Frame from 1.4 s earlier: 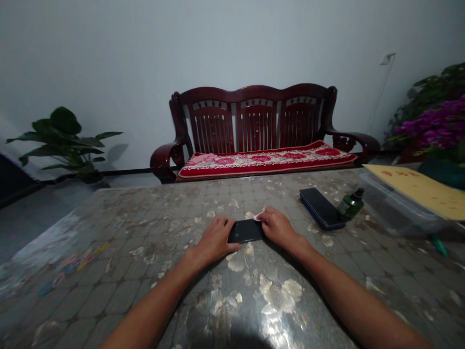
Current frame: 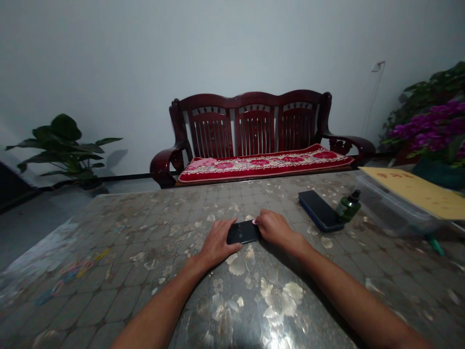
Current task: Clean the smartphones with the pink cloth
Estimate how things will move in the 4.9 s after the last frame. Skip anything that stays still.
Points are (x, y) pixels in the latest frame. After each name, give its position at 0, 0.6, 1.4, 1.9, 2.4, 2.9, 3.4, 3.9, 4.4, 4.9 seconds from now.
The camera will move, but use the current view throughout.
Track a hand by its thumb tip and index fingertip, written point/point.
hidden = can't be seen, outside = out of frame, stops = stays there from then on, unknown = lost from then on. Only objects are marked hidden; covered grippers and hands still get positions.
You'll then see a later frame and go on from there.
dark smartphone: (244, 232) (248, 231) (253, 232) stops
small pink cloth: (254, 222) (263, 226) (264, 226) (260, 230) (255, 231) (254, 233) (257, 231) (261, 227) (262, 230) (265, 228)
left hand: (238, 245)/(237, 220) (240, 244)/(239, 218) (248, 249)/(246, 218) (243, 247)/(243, 220) stops
right hand: (259, 223)/(256, 225) (269, 229)/(261, 230) (271, 230)/(262, 230) (267, 233)/(259, 232) (262, 235)/(254, 234) (261, 238)/(254, 237) (263, 237)/(255, 234) (266, 233)/(259, 232) (268, 236)/(260, 233) (271, 235)/(263, 233)

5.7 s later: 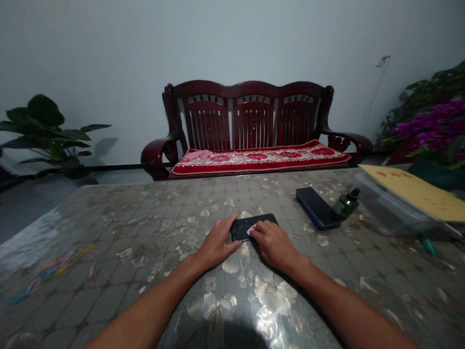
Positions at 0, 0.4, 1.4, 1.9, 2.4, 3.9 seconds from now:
dark smartphone: (251, 225) (248, 229) (249, 228) (249, 228) (250, 228) (246, 217)
small pink cloth: (251, 230) (252, 222) (261, 215) (263, 219) (261, 225) (249, 211)
left hand: (238, 242)/(240, 216) (238, 242)/(239, 216) (238, 242)/(242, 226) (238, 242)/(241, 226) (239, 242)/(242, 228) (232, 227)/(235, 224)
right hand: (257, 237)/(250, 233) (257, 229)/(250, 225) (265, 223)/(258, 220) (269, 225)/(261, 222) (270, 229)/(260, 228) (259, 220)/(248, 213)

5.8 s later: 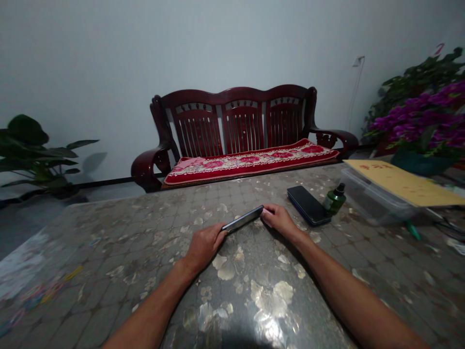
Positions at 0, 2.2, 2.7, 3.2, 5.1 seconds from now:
dark smartphone: (243, 219) hidden hidden (236, 215) (237, 211)

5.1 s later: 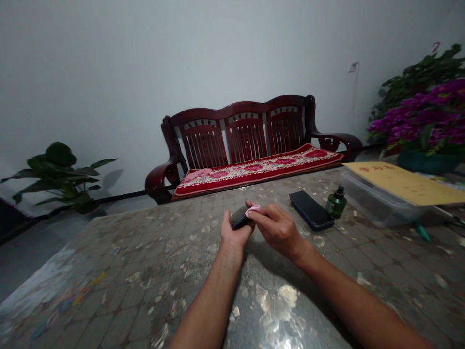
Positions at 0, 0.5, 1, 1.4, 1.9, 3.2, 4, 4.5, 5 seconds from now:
small pink cloth: (252, 209) (254, 208) (251, 212) (250, 224) (250, 224) (253, 218) (254, 210) (251, 215) (263, 207)
left hand: (232, 209)/(246, 203) (234, 212)/(242, 204) (234, 205)/(245, 199) (238, 199)/(248, 192) (241, 203)/(252, 197) (230, 199)/(242, 190) (218, 201)/(233, 197) (223, 201)/(234, 203) (245, 216)/(234, 203)
right hand: (256, 220)/(245, 217) (257, 219)/(246, 214) (257, 223)/(245, 218) (259, 235)/(243, 229) (260, 233)/(246, 231) (260, 223)/(248, 222) (258, 219)/(247, 215) (255, 224)/(245, 221) (265, 209)/(260, 207)

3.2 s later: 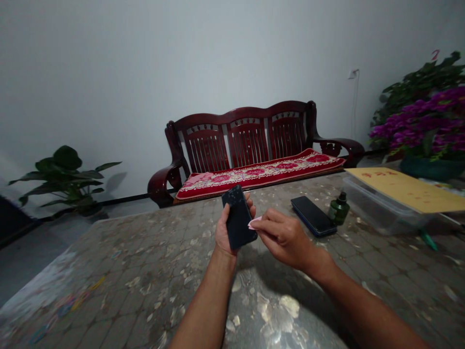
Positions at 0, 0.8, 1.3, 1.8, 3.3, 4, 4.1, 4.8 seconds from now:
dark smartphone: (239, 218) (235, 216) (236, 218) (240, 214) (252, 240) (256, 242) (256, 241) (244, 247)
small pink cloth: (254, 223) (255, 216) (252, 221) (264, 213) (276, 229) (264, 227) (264, 226) (253, 240)
left hand: (231, 204)/(244, 195) (220, 206)/(235, 202) (224, 206)/(236, 208) (246, 221)/(235, 208) (256, 256)/(251, 230) (258, 258)/(257, 232) (257, 259)/(257, 232) (243, 265)/(242, 233)
right hand: (261, 228)/(250, 228) (260, 225)/(249, 220) (257, 230)/(247, 226) (266, 214)/(262, 212) (272, 217)/(270, 216) (267, 223)/(264, 224) (267, 227)/(262, 228) (259, 241)/(255, 244)

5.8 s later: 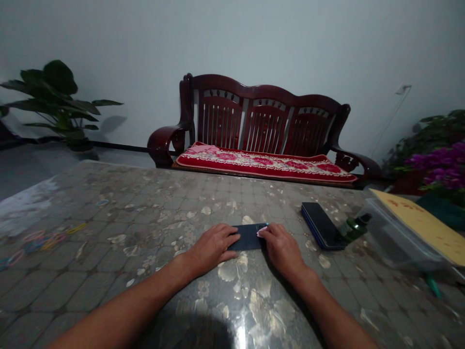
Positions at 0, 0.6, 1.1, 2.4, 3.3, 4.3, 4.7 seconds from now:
small pink cloth: (261, 232) (266, 229) (273, 225) (270, 222) (259, 237) (257, 243) (262, 232)
right hand: (267, 237)/(257, 235) (271, 236)/(262, 233) (278, 230)/(269, 229) (278, 227)/(267, 226) (268, 243)/(256, 240) (268, 248)/(255, 249) (270, 239)/(257, 237)

